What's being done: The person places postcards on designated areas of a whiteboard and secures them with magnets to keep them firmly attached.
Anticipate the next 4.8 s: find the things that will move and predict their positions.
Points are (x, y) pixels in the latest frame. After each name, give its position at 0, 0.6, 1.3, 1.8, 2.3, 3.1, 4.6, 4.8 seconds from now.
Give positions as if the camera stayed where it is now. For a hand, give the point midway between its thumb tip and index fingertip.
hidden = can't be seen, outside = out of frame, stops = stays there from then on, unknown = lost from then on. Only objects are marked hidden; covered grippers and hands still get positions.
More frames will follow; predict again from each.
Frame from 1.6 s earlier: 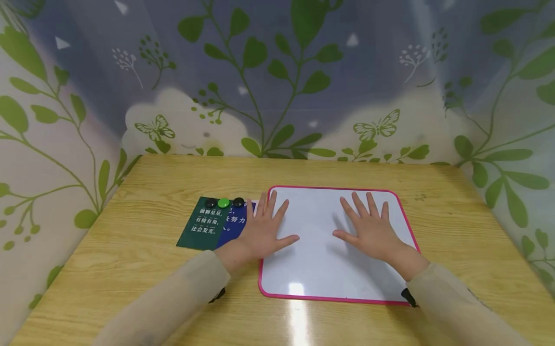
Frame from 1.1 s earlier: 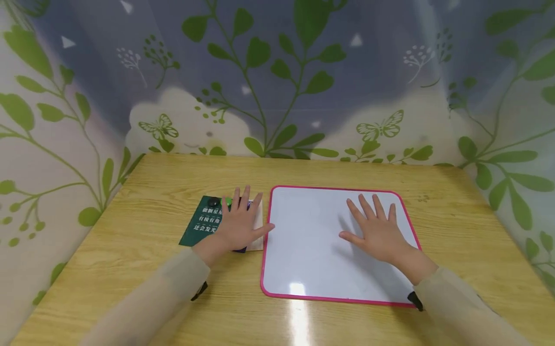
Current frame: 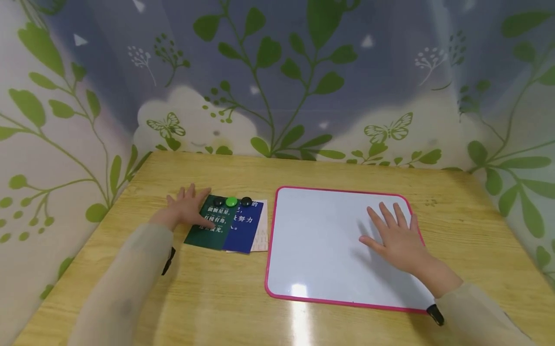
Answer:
dark green postcard: (210, 224) (210, 224) (209, 223) (209, 224) (209, 222) (211, 222) (199, 213) (198, 212)
left hand: (216, 205) (217, 206) (219, 208) (218, 208) (218, 207) (221, 206) (195, 185) (192, 183)
right hand: (360, 221) (378, 227) unknown

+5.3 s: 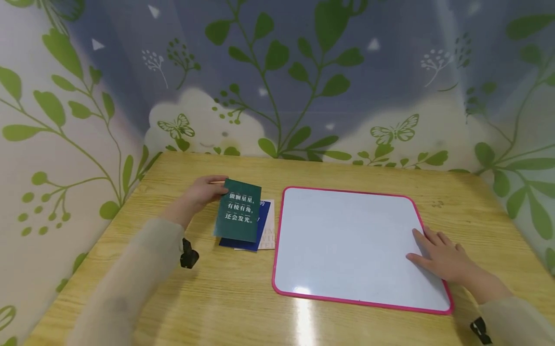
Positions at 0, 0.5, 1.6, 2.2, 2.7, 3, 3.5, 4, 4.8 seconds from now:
dark green postcard: (238, 210) (272, 223) (301, 232) stops
black round magnet: (230, 197) (230, 197) (230, 197) (234, 203) (237, 206) (238, 207) (237, 207) (236, 206) (248, 201)
left hand: (230, 182) (264, 193) (289, 203) (266, 195) (240, 200) (238, 205) (239, 208) (239, 208) (251, 202)
right hand: (403, 240) (403, 240) (403, 240) (391, 240) (351, 236) (331, 234) (310, 235) unknown

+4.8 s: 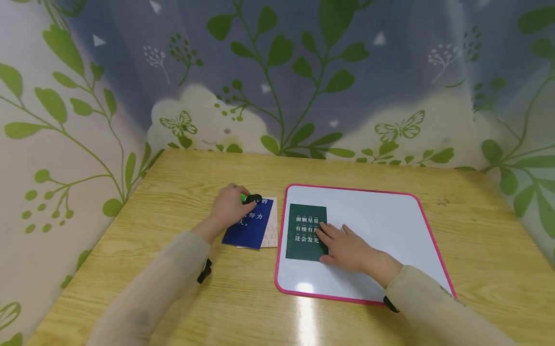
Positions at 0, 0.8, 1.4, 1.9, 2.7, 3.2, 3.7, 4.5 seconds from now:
black round magnet: (251, 200) (296, 200) (303, 202) stops
left hand: (253, 200) (296, 199) (303, 201) (304, 203) (256, 198) (242, 206) stops

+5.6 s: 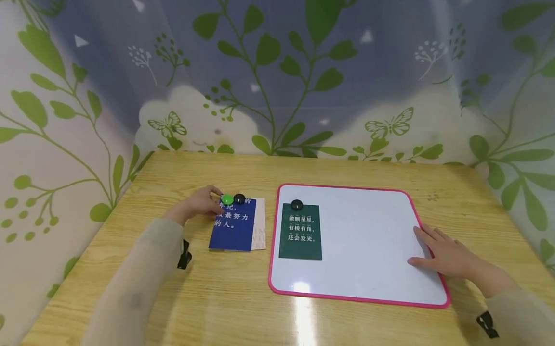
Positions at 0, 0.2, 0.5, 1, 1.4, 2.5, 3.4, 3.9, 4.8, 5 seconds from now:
blue postcard: (233, 225) (232, 221) (230, 218) (223, 218) (221, 215) (259, 204) (314, 213) (333, 224) (344, 233) (347, 238)
green round magnet: (226, 199) (227, 196) (232, 195) (247, 203) stops
black round magnet: (239, 198) (239, 197) (243, 196) (256, 195) stops
left hand: (226, 202) (226, 198) (224, 197) (217, 193) (215, 190) (247, 180) (295, 187) (315, 197) (325, 204) (323, 203)

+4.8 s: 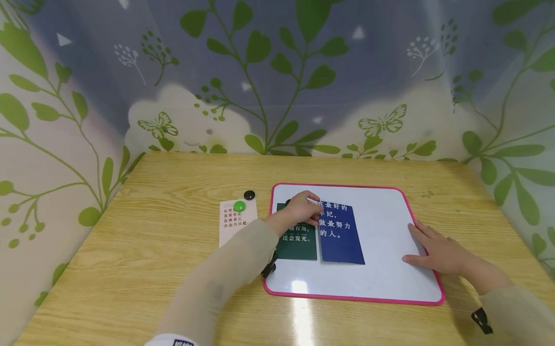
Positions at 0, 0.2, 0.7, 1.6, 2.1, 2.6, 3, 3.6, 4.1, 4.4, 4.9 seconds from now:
green round magnet: (239, 206) (239, 206) (239, 206) (239, 206) (239, 206) (239, 207) (241, 205) (260, 201) (275, 199) (292, 197) (320, 200)
left hand: (320, 203) (317, 202) (286, 190) (238, 201) (241, 204) (242, 205) (245, 204) (263, 200) (275, 198) (292, 196) (317, 198)

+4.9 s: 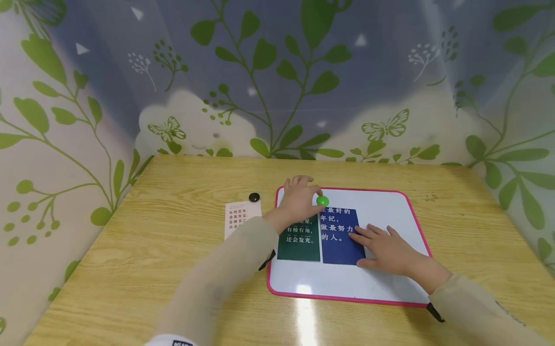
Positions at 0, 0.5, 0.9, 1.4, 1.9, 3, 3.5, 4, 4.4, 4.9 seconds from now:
pale pink postcard: (240, 219) (240, 219) (240, 219) (240, 219) (240, 219) (240, 219) (243, 228) (244, 232) (254, 238) (259, 232)
green round magnet: (323, 201) (332, 205) (334, 207) stops
left hand: (320, 200) (330, 203) (332, 205) (331, 208) (331, 208) (245, 207) (237, 211) (235, 213) (234, 212) (236, 207)

